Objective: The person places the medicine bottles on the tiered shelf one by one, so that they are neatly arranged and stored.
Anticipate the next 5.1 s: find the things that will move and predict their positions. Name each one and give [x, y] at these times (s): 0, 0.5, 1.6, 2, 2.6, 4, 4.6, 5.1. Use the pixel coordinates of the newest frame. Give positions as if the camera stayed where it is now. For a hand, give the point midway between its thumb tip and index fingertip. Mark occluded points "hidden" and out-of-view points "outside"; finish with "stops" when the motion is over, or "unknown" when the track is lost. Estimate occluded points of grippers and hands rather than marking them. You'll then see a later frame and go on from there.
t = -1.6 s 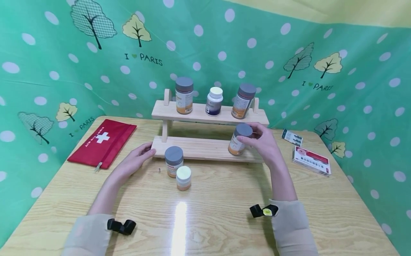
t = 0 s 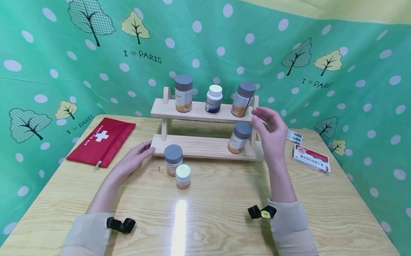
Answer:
small white-capped bottle with orange label: [183, 176] [183, 176] [183, 176] [183, 177] [183, 177] [201, 154] [209, 143] [210, 141]
right hand: [254, 111] [216, 128] [180, 172] [178, 175] [178, 176] [199, 150] [206, 136] [207, 134]

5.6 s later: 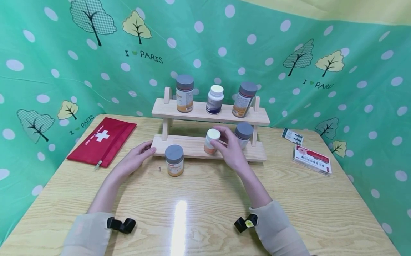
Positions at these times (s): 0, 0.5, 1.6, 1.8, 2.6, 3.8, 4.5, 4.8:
right hand: [210, 134] [210, 134] [210, 134] [210, 133] [204, 131] [167, 151] [167, 154] [168, 155]

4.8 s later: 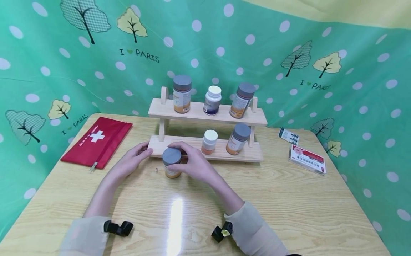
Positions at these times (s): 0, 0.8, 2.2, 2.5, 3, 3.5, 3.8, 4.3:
gray-capped bottle with white and yellow label: [172, 163] [173, 161] [177, 137] stops
right hand: [165, 157] [165, 154] [170, 126] stops

